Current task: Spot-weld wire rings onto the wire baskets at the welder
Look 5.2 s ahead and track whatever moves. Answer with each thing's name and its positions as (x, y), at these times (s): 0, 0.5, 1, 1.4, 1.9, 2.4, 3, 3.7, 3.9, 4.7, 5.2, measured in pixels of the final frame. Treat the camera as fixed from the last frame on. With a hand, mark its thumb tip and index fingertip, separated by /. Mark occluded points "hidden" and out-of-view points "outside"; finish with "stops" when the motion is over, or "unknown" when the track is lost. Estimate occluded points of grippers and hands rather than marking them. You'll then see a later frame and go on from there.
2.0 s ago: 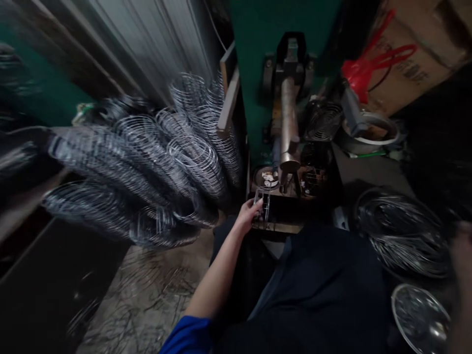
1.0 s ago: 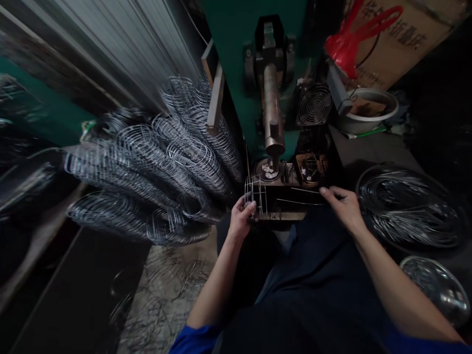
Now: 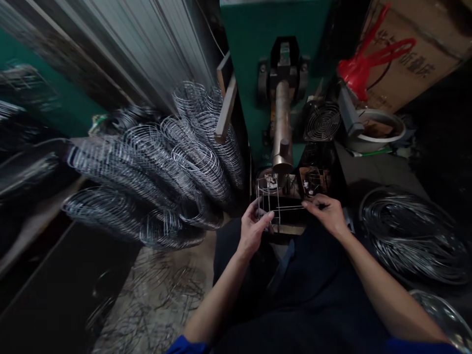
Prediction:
wire basket: (268, 206) (266, 201) (266, 192) (267, 190) (268, 188) (269, 186) (271, 190) (275, 189) (274, 188) (273, 190) (274, 208)
bent wire ring: (288, 207) (285, 202) (286, 195) (285, 192) (288, 189) (288, 187) (295, 187) (299, 184) (299, 184) (299, 202) (299, 216)
bent wire ring: hidden hidden hidden hidden hidden hidden hidden hidden hidden (408, 204) (359, 196)
left hand: (272, 214)/(262, 198) (270, 208)/(259, 193) (271, 199)/(262, 185) (271, 196)/(261, 183) (273, 193)/(263, 180) (272, 190)/(263, 178) (271, 200)/(258, 185) (274, 199)/(264, 189) (272, 197)/(262, 189) (273, 197)/(267, 190) (270, 223)/(262, 208)
right hand: (304, 202)/(318, 213) (301, 196)/(316, 206) (302, 188)/(316, 197) (301, 185)/(317, 194) (303, 183)/(319, 191) (303, 181)/(318, 189) (336, 188)/(338, 185) (367, 209)/(373, 208) (366, 207)/(372, 205) (454, 189)/(443, 192) (383, 184)/(372, 184)

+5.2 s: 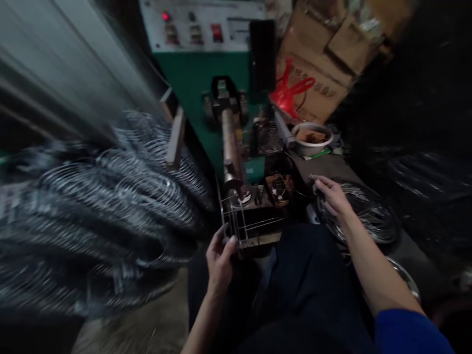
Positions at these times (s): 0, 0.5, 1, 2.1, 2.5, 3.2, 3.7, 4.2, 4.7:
wire basket: (237, 221) (236, 226) (235, 218) (237, 212) (237, 214) (243, 250) (252, 225) (241, 220) (241, 214)
bent wire ring: (304, 192) (255, 212) (249, 207) (250, 205) (251, 200) hidden hidden hidden hidden
left hand: (235, 237)/(227, 224) (231, 239)/(226, 226) (230, 231)/(226, 221) (230, 218)/(226, 211) (229, 223)/(225, 215) (222, 274)/(224, 254) (231, 241)/(228, 225) (227, 239)/(224, 227) (230, 229)/(224, 218)
right hand: (315, 179)/(312, 180) (269, 206)/(284, 211) (264, 200)/(281, 205) (262, 191)/(278, 196) (269, 194)/(280, 199) (276, 242)/(275, 236) (275, 201)/(276, 211) (266, 199)/(278, 205) (260, 195)/(275, 200)

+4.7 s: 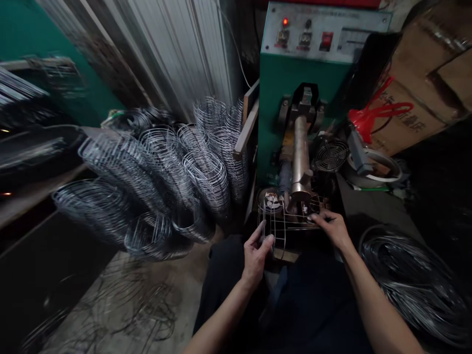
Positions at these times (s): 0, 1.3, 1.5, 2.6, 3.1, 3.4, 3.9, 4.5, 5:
wire basket: (284, 225) (290, 222) (289, 223) (288, 213) (287, 211) (289, 213) (288, 213) (288, 216) (293, 263)
left hand: (272, 237)/(265, 221) (279, 231)/(271, 217) (279, 230)/(270, 215) (279, 219)/(269, 206) (280, 217)/(270, 205) (276, 219)/(270, 208) (256, 210)/(259, 212) (279, 235)/(268, 215) (282, 317)/(274, 286)
right hand: (312, 215)/(324, 226) (326, 224)/(327, 231) (317, 220)/(322, 228) (311, 208)/(321, 217) (311, 207)/(320, 217) (320, 206)/(321, 213) (328, 216)/(330, 208) (312, 215)/(313, 212) (338, 244)/(336, 243)

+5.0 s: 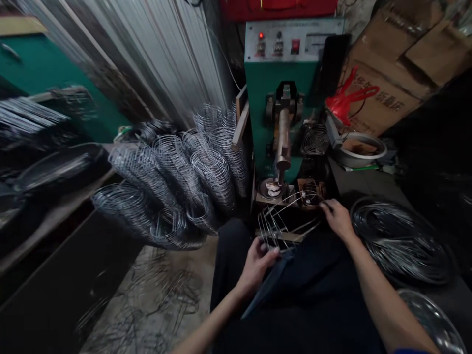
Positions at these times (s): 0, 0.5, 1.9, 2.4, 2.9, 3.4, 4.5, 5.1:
wire basket: (286, 222) (294, 278) (288, 241) (287, 236) (288, 238) (287, 251) (313, 255) (310, 264)
left hand: (278, 252)/(273, 239) (280, 235)/(277, 221) (271, 193)/(273, 196) (269, 188)/(271, 192) (269, 188)/(270, 194) (273, 205)/(273, 207) (299, 229)/(302, 222) (302, 238)/(298, 244)
right hand: (321, 205)/(322, 207) (302, 228)/(300, 227) (291, 194)/(288, 194) (288, 189)/(286, 190) (288, 188)/(285, 188) (293, 206)/(289, 204) unknown

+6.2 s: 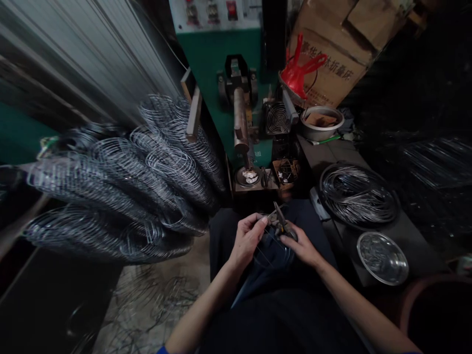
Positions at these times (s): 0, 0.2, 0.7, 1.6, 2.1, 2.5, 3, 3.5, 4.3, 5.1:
wire basket: (271, 246) (269, 244) (262, 242) (263, 247) (266, 244) (269, 244) (263, 246) (267, 241) (266, 245) (284, 244)
dark metal wire cutters: (283, 222) (284, 224) (285, 230) (294, 246) (288, 240) (310, 261) (298, 252) (289, 246) (299, 256) (342, 236)
left hand: (268, 218)/(268, 227) (269, 221)/(270, 231) (270, 227)/(271, 237) (273, 244)/(275, 256) (273, 241)/(275, 253) (284, 258)/(286, 272) (278, 253)/(280, 266) (277, 247)/(275, 261) (278, 253)/(276, 268) (267, 233)/(269, 220)
right hand: (281, 236)/(278, 225) (281, 236)/(277, 227) (283, 240)/(281, 237) (292, 258)/(294, 257) (285, 251)/(286, 251) (305, 272)/(308, 276) (293, 264)/(294, 263) (287, 256)/(288, 256) (298, 268)/(300, 269) (339, 240)/(344, 241)

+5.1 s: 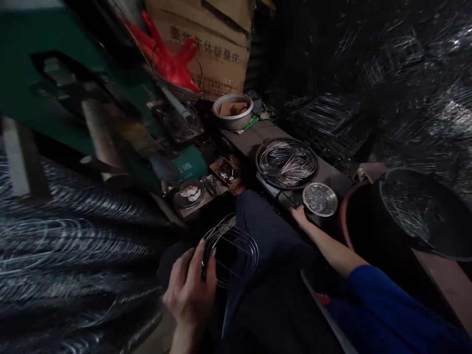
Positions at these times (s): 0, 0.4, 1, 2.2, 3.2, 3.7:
wire basket: (231, 252) (215, 249) (217, 265) (217, 247) (204, 234) (204, 231)
dark metal wire cutters: (289, 202) (284, 204) (269, 210) hidden hidden hidden
left hand: (210, 253)/(202, 240) (184, 238)/(182, 226) (173, 229)/(179, 229) (165, 225)/(171, 229) (145, 215)/(154, 218) (144, 214)/(153, 216)

